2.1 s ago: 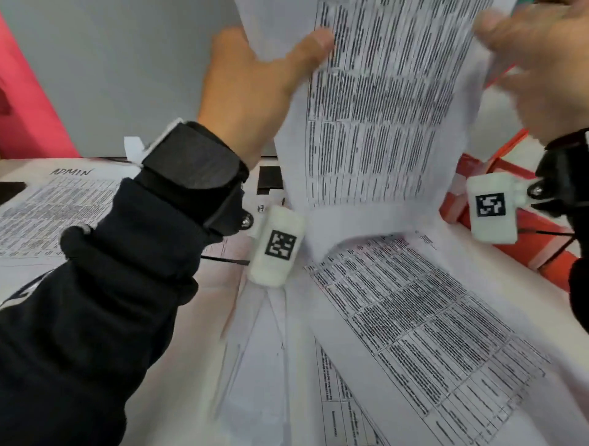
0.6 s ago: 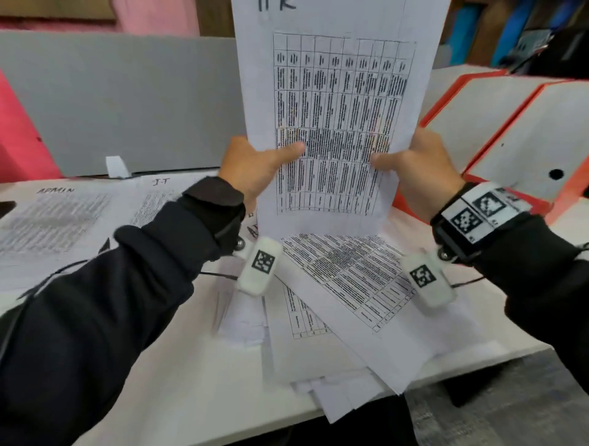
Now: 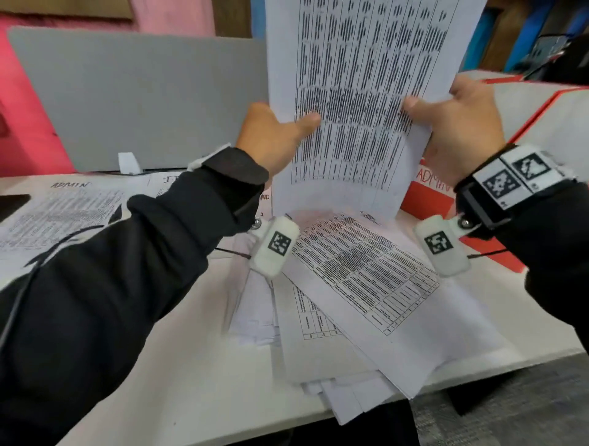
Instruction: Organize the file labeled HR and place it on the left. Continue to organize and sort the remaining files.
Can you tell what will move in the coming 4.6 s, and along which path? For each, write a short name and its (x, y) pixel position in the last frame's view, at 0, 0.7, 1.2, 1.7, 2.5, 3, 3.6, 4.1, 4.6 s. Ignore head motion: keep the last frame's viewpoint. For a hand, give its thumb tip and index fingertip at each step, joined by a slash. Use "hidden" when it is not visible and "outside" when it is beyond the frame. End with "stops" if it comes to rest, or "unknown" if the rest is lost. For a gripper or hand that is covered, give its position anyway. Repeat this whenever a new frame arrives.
stack of printed sheets labeled HR: (357, 92) (348, 114) (345, 126) (206, 120) outside outside outside outside outside
left hand: (313, 107)/(265, 108) (309, 140)/(284, 139) (309, 124)/(302, 130) (164, 125)/(190, 46) outside outside outside outside (182, 226)/(160, 216)
right hand: (406, 105)/(406, 78) (389, 134)/(385, 112) (375, 148)/(372, 127) (273, 154)/(265, 134) (301, 198)/(306, 188) (319, 229)/(322, 222) (318, 227)/(322, 220) (331, 219)/(333, 205) (283, 248)/(261, 224)

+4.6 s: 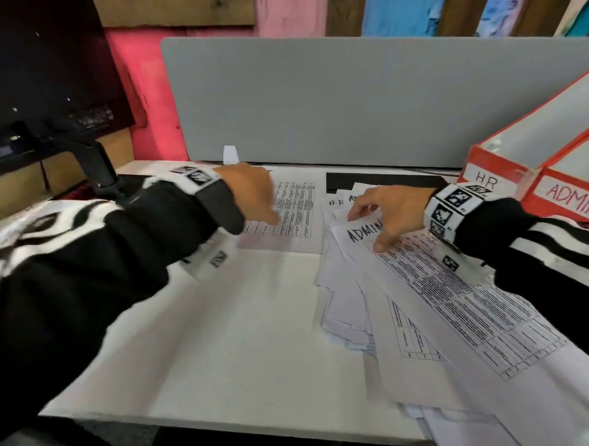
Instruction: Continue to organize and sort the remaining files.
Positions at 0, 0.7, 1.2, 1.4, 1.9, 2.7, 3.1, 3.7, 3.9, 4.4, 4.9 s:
stack of printed sheets labeled HR: (55, 241) (134, 206) stops
stack of printed sheets labeled ADMIN: (460, 299) (487, 305) (517, 319) (470, 312) (472, 307) (433, 305) (473, 318) (518, 321) (518, 320) (510, 311) (518, 313)
left hand: (279, 218)/(260, 206) (396, 222)/(382, 224) (361, 219)/(357, 213) (387, 221)/(370, 217) (364, 233)/(338, 221) (355, 227)/(339, 215) (358, 211)/(350, 196) (380, 223)/(358, 214) (368, 221)/(353, 206) (365, 191)/(353, 191) (368, 214)/(348, 201)
right hand: (373, 253)/(351, 225) (434, 196)/(429, 193) (469, 195)/(467, 191) (431, 207)/(443, 199) (453, 202)/(459, 200) (444, 207)/(450, 200) (432, 217)/(427, 206) (474, 216)/(455, 203) (467, 218)/(451, 209) (462, 210)/(448, 209) (456, 210)/(445, 209)

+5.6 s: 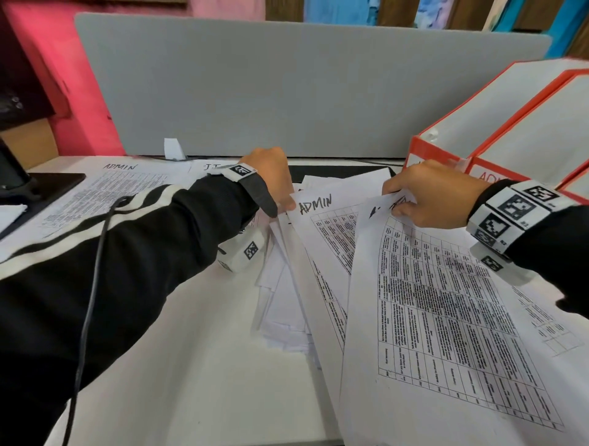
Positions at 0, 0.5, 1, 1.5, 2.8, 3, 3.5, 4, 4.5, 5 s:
stack of printed sheets labeled ADMIN: (446, 313) (445, 311) (430, 298) (426, 298) (396, 153) (416, 120) (408, 114) (398, 108) (196, 73) (93, 189)
left hand: (296, 208)/(283, 196) (302, 206)/(294, 192) (342, 199)/(341, 193) (310, 215)/(299, 206) (361, 134)/(349, 131) (376, 101)/(357, 106) (364, 121)/(353, 119) (350, 136)/(327, 144) (179, 87)/(149, 87) (69, 196)/(36, 194)
right hand: (396, 208)/(386, 207) (401, 206)/(392, 206) (390, 201)/(373, 191) (407, 194)/(395, 179) (482, 82)/(512, 77) (464, 90)/(466, 71) (460, 108)/(464, 79) (446, 133)/(446, 96) (413, 209)/(417, 200) (393, 263)/(388, 245)

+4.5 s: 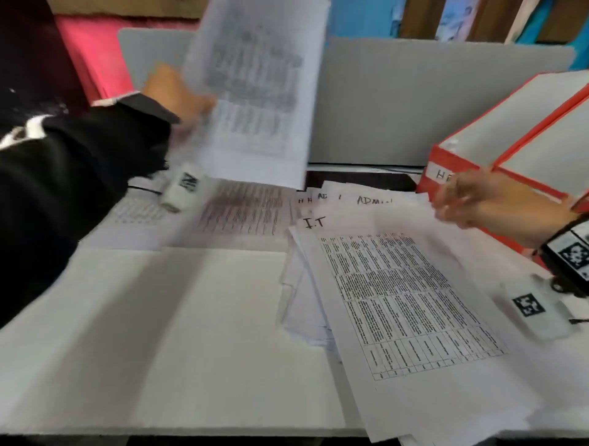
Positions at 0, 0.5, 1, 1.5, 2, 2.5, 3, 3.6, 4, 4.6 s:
stack of printed sheets labeled ADMIN: (253, 87) (139, 187) (128, 191) (142, 196) (159, 187) stops
stack of printed sheets labeled IT: (405, 303) (405, 303) (405, 303) (405, 303) (405, 303) (394, 287) (440, 258) (456, 294) (464, 292) (445, 303)
left hand: (215, 97)/(187, 96) (109, 194)/(81, 191) (108, 195)/(84, 182) (121, 198)/(92, 185) (209, 168)/(190, 161) (335, 221)/(318, 214) (331, 216)/(325, 214) (329, 233)/(306, 219) (322, 215)/(308, 205) (356, 196)/(337, 187)
right hand: (434, 215)/(438, 206) (413, 267)/(408, 249) (418, 268)/(416, 257) (417, 268)/(416, 256) (343, 243)/(337, 213) (351, 209)/(357, 208) (436, 179)/(426, 174) (423, 202)/(413, 180) (418, 204)/(413, 195) (409, 204)/(411, 188)

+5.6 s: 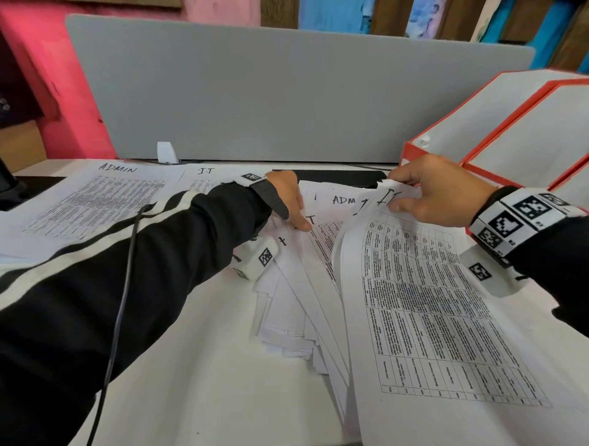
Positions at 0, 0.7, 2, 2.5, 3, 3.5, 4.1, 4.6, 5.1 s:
stack of printed sheets labeled IT: (437, 303) (420, 290) (425, 284) (426, 277) (467, 299) (423, 218) (429, 79) (413, 96) (411, 118)
left hand: (313, 227)/(297, 212) (328, 211)/(326, 191) (337, 187)/(334, 184) (339, 232)/(311, 220) (325, 201)/(308, 200) (414, 186)/(402, 182) (385, 60)/(361, 61) (375, 71)/(340, 65) (369, 116)/(344, 108)
right hand: (388, 206)/(381, 201) (377, 193)/(371, 185) (411, 188)/(409, 180) (437, 174)/(413, 164) (457, 194)/(434, 185) (462, 108)/(478, 74) (491, 28)/(495, 17) (482, 47)/(505, 20) (460, 115)/(473, 80)

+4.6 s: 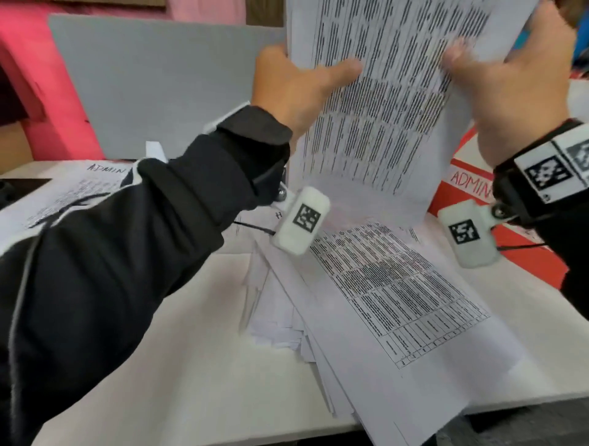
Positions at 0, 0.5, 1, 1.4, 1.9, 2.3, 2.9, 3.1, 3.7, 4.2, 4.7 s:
stack of printed sheets labeled IT: (387, 92) (386, 113) (359, 135) (192, 148) (203, 201) (209, 206) (207, 178) stops
printed sheets labeled HR: (396, 294) (396, 294) (396, 294) (396, 294) (396, 294) (396, 294) (396, 294) (398, 283) (411, 257) (401, 250) (398, 253)
left hand: (354, 69)/(320, 63) (350, 113)/(326, 105) (328, 140)/(313, 139) (168, 148)/(139, 150) (190, 201)/(168, 194) (194, 184)/(166, 180) (321, 235)/(302, 215) (305, 214)/(298, 203) (312, 228)/(292, 209) (298, 206)/(283, 200) (313, 189)/(313, 196)
right hand: (453, 44)/(475, 18) (437, 110)/(449, 76) (403, 154)/(406, 126) (365, 292)/(353, 251) (380, 286)/(369, 245) (381, 288)/(369, 245) (383, 283)/(372, 247) (365, 228)/(370, 209) (367, 188)/(374, 183) (358, 192)/(365, 190) (349, 197)/(350, 194)

